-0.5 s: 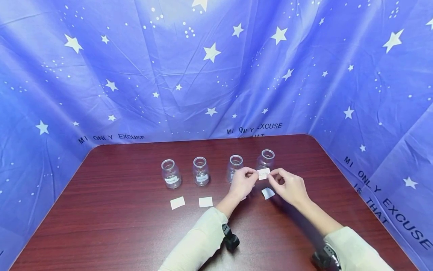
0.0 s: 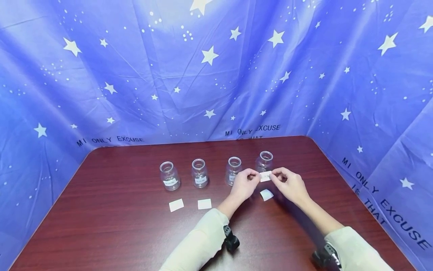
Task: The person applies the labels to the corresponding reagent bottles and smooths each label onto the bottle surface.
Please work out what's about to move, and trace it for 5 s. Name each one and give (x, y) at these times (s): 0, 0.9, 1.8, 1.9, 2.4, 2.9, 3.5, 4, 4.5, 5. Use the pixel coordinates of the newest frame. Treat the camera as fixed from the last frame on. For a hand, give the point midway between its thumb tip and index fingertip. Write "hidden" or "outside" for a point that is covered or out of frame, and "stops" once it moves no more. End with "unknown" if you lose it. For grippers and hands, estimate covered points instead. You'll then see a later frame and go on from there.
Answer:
left hand: (263, 177) (264, 177) (264, 174) (264, 174) (263, 174) (263, 173) (260, 169) (262, 165) stops

